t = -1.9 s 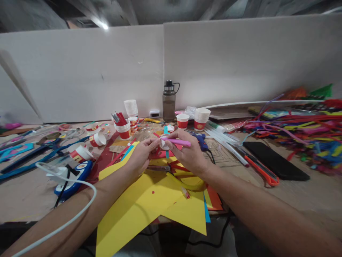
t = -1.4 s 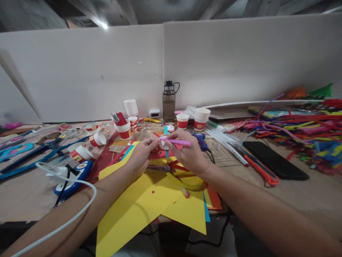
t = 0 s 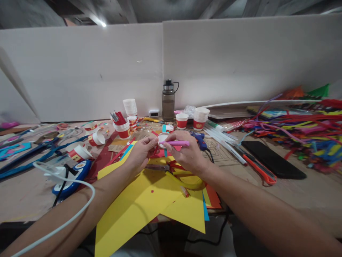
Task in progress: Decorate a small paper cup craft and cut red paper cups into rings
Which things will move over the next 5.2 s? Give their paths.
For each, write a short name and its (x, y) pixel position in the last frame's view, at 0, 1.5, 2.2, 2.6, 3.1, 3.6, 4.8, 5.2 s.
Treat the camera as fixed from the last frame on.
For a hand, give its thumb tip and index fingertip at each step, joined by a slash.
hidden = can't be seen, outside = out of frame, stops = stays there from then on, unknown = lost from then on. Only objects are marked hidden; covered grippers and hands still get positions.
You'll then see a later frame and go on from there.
pink marker pen: (177, 143) (179, 141) (180, 140) (182, 138) (185, 137) stops
right hand: (164, 143)/(166, 145) (167, 142)/(167, 143) (167, 141)/(170, 143) (169, 139)/(172, 141) (172, 138)/(174, 141) (173, 136)/(175, 139) stops

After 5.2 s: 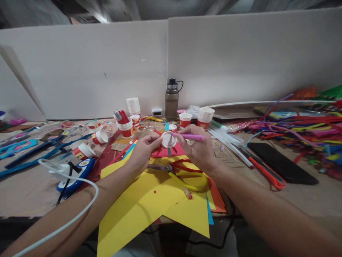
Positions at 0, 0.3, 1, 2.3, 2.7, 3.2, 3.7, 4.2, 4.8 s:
pink marker pen: (190, 136) (190, 136) (189, 138) (185, 143) (191, 139) (201, 129) (189, 131) (187, 134) (185, 136)
left hand: (164, 139)/(163, 140) (165, 139)/(163, 141) (166, 141)/(165, 142) (166, 142)/(166, 143) (165, 139)/(164, 142) (160, 136)/(160, 138) (159, 136)/(160, 136) (156, 134)/(161, 138) (160, 135)/(162, 139)
right hand: (177, 136)/(178, 138) (177, 136)/(178, 138) (176, 137)/(178, 139) (172, 142)/(174, 142) (174, 139)/(176, 139) (186, 126)/(186, 127) (178, 130)/(178, 126) (174, 136)/(174, 131) (172, 137)/(173, 132)

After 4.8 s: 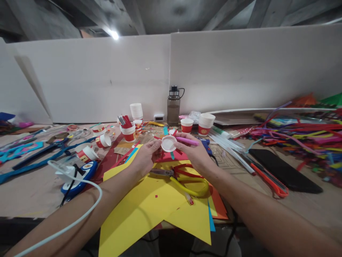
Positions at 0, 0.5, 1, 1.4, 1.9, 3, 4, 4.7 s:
pink marker pen: (186, 141) (193, 146) (185, 148) (186, 147) (186, 148) (183, 151) stops
right hand: (174, 142)/(175, 137) (181, 139)/(176, 139) (173, 148)/(172, 143) (173, 147)/(172, 143) (173, 147)/(174, 145) (172, 150)/(171, 148) stops

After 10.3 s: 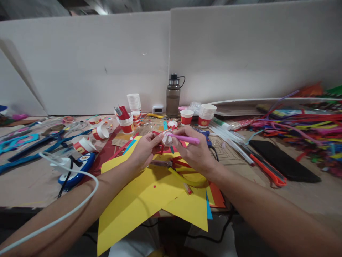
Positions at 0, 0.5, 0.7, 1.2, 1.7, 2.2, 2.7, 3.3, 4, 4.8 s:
pink marker pen: (185, 138) (186, 139) (185, 139) (186, 138) (187, 138) (189, 137) (195, 131) (191, 137) (186, 138) (185, 137)
right hand: (172, 139)/(173, 138) (171, 138)/(173, 138) (171, 139)/(173, 137) (171, 138)/(174, 137) (173, 137)/(175, 136) (175, 135)/(176, 135) (183, 127)/(184, 125) (178, 132)/(177, 130) (174, 137)/(173, 135) (173, 136)/(173, 136)

